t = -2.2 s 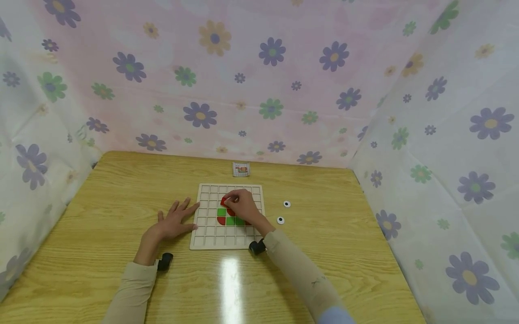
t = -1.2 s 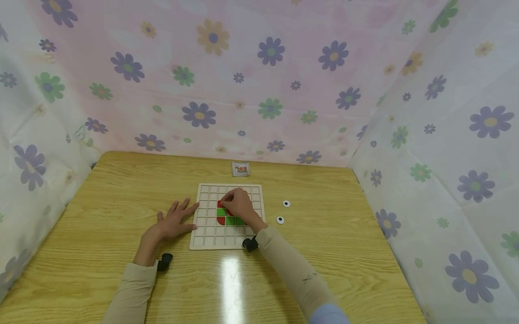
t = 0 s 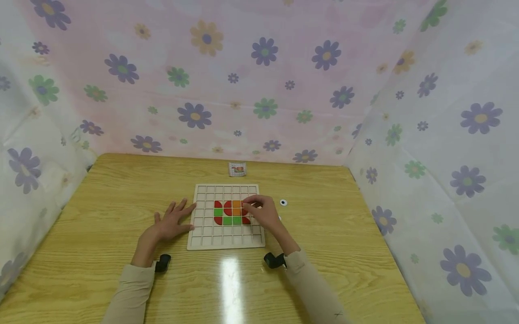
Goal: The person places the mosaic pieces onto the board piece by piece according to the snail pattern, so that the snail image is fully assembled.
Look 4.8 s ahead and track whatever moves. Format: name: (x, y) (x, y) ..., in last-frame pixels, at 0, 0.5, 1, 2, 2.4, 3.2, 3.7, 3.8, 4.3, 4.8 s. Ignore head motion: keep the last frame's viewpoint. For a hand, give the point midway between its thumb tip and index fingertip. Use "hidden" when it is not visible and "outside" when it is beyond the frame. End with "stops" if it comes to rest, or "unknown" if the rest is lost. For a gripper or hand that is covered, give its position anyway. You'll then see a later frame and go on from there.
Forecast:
red quarter-circle mosaic piece: hidden (291, 252) (289, 253) (284, 244) (281, 237) (277, 231) (269, 230) (266, 230) (248, 224) (228, 211)
right hand: (249, 204) (281, 233) (296, 257) (290, 249) (288, 242) (284, 234) (273, 230) (270, 230) (252, 223) (233, 211)

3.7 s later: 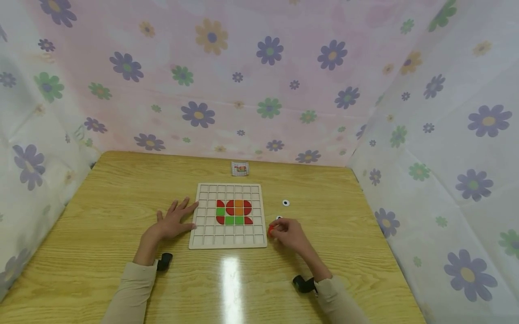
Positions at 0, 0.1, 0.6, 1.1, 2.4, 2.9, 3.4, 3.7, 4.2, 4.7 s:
red quarter-circle mosaic piece: (271, 230) (268, 230) (250, 224) (230, 210) (211, 204) stops
right hand: (275, 230) (272, 230) (255, 223) (236, 211) (216, 201) (216, 202) (216, 202) (221, 195) (253, 194) (289, 200)

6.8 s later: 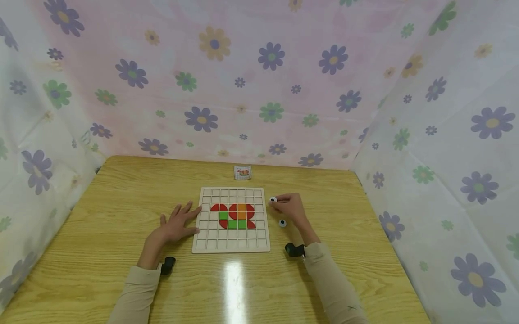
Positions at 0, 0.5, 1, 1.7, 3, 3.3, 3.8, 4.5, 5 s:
round white eye piece: (273, 200) (264, 200) (254, 195) (242, 195) (225, 197) stops
right hand: (276, 202) (265, 200) (253, 197) (243, 199) (231, 200) (230, 199) stops

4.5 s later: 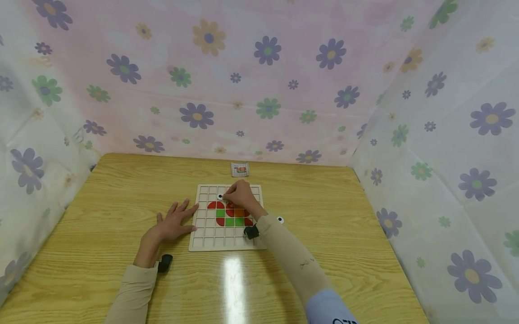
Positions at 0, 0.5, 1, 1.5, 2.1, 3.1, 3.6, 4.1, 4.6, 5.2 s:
round white eye piece: (281, 220) (281, 220) (281, 220) (281, 220) (280, 221) (273, 218) (253, 205) (228, 193) (214, 194) (212, 195)
right hand: (227, 198) (223, 196) (234, 194) (271, 209) (284, 223) (280, 217) (259, 206) (232, 193) (217, 193) (216, 195)

